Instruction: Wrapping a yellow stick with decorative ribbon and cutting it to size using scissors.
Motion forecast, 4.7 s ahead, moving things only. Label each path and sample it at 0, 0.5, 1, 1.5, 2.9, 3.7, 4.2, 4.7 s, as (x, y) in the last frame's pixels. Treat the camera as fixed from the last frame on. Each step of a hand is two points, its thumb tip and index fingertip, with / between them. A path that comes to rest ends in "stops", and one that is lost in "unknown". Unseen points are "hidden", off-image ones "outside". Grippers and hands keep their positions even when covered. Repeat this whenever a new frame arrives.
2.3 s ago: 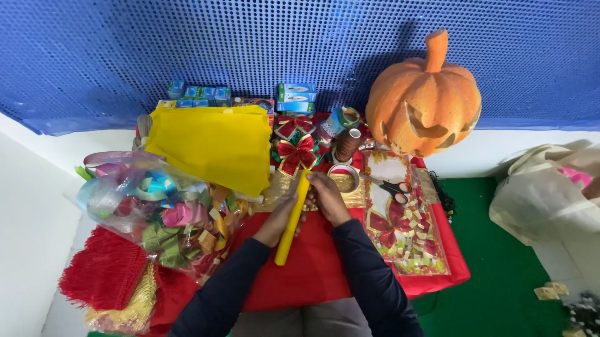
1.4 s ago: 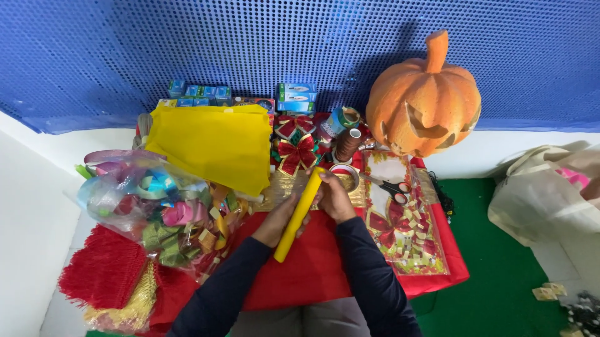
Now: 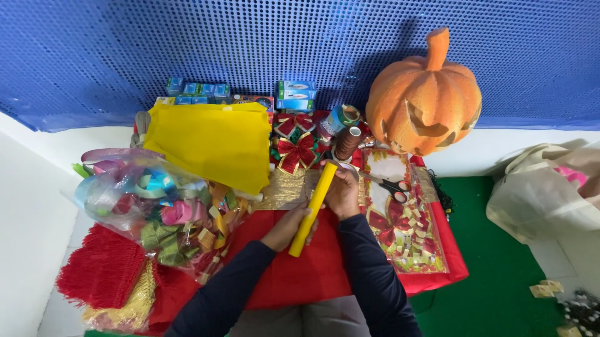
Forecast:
pink ribbon: (109, 158) (109, 158) (109, 158) (109, 158) (121, 160) (109, 163) (131, 93) (237, 104)
clear plastic bag of ribbons: (162, 210) (162, 210) (162, 210) (162, 210) (174, 221) (176, 231) (186, 259) (186, 259)
left hand: (310, 208)/(320, 205) (310, 206)/(318, 206) (312, 205)/(319, 207) (316, 207)/(320, 204) (118, 173)/(115, 148) (101, 147)/(102, 155) (125, 79)/(127, 93) (242, 106)/(243, 108)
right hand: (339, 173)/(324, 161) (340, 173)/(325, 161) (337, 174)/(321, 161) (330, 171)/(318, 156) (321, 168)/(314, 156) (319, 169)/(313, 158) stops

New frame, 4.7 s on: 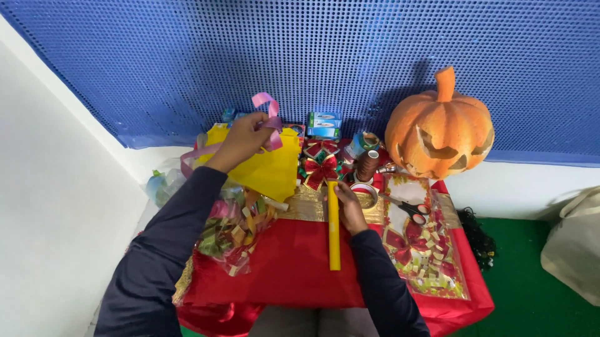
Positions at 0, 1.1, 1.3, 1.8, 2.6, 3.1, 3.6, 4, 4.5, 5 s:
pink ribbon: (269, 123) (274, 169) stops
curled white ribbon: hidden hidden hidden hidden (166, 156) (197, 125) (272, 118) (310, 160) (259, 167) (259, 167)
light blue ribbon: (157, 187) (157, 187) (157, 187) (162, 191) (158, 180) (186, 152) (258, 139) (261, 157) (230, 169) (230, 169)
dark red ribbon: hidden hidden hidden hidden hidden (173, 155) (185, 143) (244, 174) (225, 142) (225, 142)
clear plastic bag of ribbons: (228, 221) (228, 221) (228, 221) (214, 213) (216, 211) (222, 218) (231, 218) stops
left hand: (273, 124)/(274, 126) (158, 162)/(150, 151) (159, 177)/(160, 167) (180, 192)/(172, 192) (150, 165)/(144, 167) (198, 115)/(190, 118) (266, 106)/(267, 111) (301, 141)/(295, 128) (138, 145)/(136, 149) (165, 137)/(162, 155)

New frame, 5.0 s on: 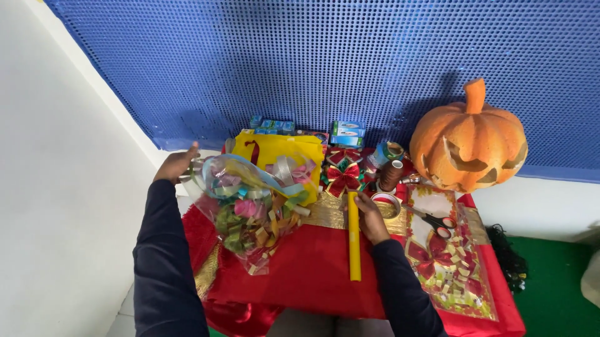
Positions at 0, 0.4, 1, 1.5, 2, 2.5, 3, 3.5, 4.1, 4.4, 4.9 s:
long sheer silver ribbon: (195, 172) (194, 168) (284, 114) (281, 149) (279, 166) (283, 167) (280, 165) (327, 112) (363, 111) (360, 113) (377, 139)
curled white ribbon: (282, 169) (282, 169) (282, 169) (282, 169) (282, 169) (282, 169) (282, 169) (316, 160) (326, 181) (344, 182) (342, 193)
light green ribbon: (187, 177) (194, 175) (278, 124) (304, 149) (312, 184) stops
left hand: (198, 141)/(194, 157) (196, 164)/(198, 158) (278, 96)/(293, 92) (304, 123)/(307, 125) (289, 146)/(280, 135) (273, 149)/(273, 156) (262, 141)/(265, 150) (320, 77)/(331, 70) (347, 85)/(359, 73) (349, 92)/(359, 80) (370, 117)/(382, 110)
right hand: (355, 196)/(349, 188) (354, 196)/(349, 189) (354, 195)/(349, 188) (352, 198)/(348, 190) (353, 196)/(348, 189) (351, 195)/(346, 187) (350, 195)/(345, 188) (352, 197)/(348, 190) (352, 199)/(347, 193) (347, 202)/(346, 197) (340, 207)/(351, 204)

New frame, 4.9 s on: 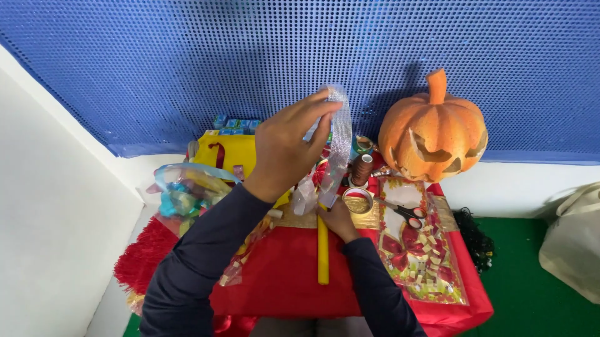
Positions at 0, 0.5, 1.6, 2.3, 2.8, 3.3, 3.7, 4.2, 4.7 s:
long sheer silver ribbon: (340, 136) (347, 165) (336, 237) (353, 259) (356, 259) (346, 263) (351, 265) (346, 268) (345, 252)
curled white ribbon: (304, 198) (309, 208) (311, 222) (292, 211) (258, 182) (268, 190) (279, 199) (299, 216) (299, 216)
left hand: (331, 114)/(341, 105) (345, 140)/(350, 137) (323, 222)/(309, 209) (285, 201)/(280, 204) (222, 138)/(222, 139) (343, 197)/(337, 181) (330, 189)/(320, 196) (333, 206)/(330, 208) (307, 174)/(299, 183)
right hand: (313, 205)/(325, 201) (330, 195)/(330, 183) (341, 189)/(331, 190) (385, 180)/(380, 175) (378, 180)/(373, 175) (345, 191)/(339, 183) (336, 190)/(333, 182) (340, 195)/(341, 188) (348, 194)/(343, 194)

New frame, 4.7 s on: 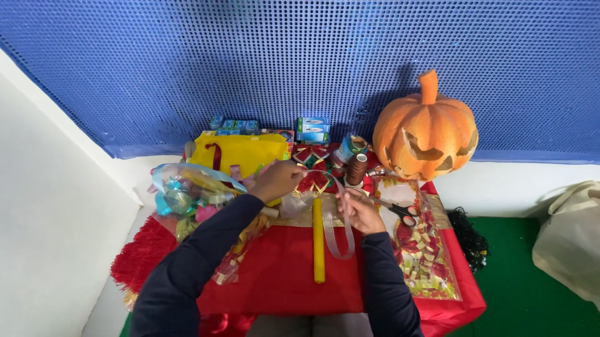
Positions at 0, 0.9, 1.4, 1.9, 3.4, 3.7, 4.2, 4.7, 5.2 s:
yellow stick: (319, 241) (319, 241) (319, 241) (319, 241) (297, 214) (308, 225) (301, 220) (305, 225) (306, 228)
pink ribbon: (260, 173) (260, 173) (266, 168) (273, 168) (263, 175) stops
long sheer silver ribbon: (342, 251) (330, 218) (332, 218) (333, 218) (341, 222) (325, 257) stops
curled white ribbon: (295, 205) (301, 200) (264, 188) (227, 176) (242, 168) stops
left hand: (304, 173)/(296, 183) (300, 217)/(308, 192) (261, 170)/(255, 161) (265, 157)/(264, 148) (294, 186)/(303, 195) (317, 205)/(317, 200) (318, 204)/(307, 196) (312, 200)/(319, 201) (320, 206)/(316, 198)
right hand: (345, 194)/(339, 194) (386, 183)/(381, 179) (385, 182)/(380, 178) (384, 183)/(379, 179) (397, 190)/(364, 214) (374, 188)/(347, 203) (334, 196)/(325, 211) (334, 204)/(331, 201) (324, 205)/(325, 210)

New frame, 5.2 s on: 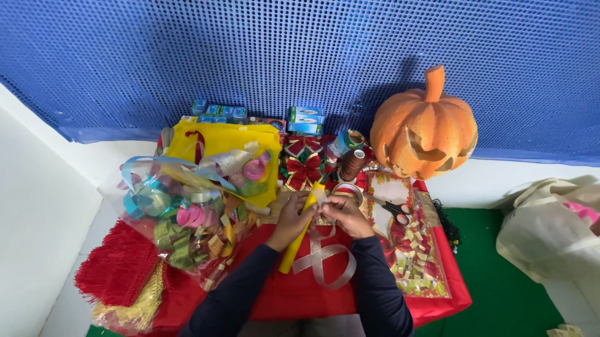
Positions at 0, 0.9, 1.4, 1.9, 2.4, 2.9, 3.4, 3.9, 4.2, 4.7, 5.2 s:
yellow stick: (301, 227) (290, 226) stops
left hand: (315, 204)/(309, 194) (303, 194)/(301, 196) (301, 191)/(300, 195) (301, 192)/(299, 196) (301, 194)/(302, 199) (302, 196)/(302, 207) (302, 194)/(303, 203) (301, 190)/(300, 198) stops

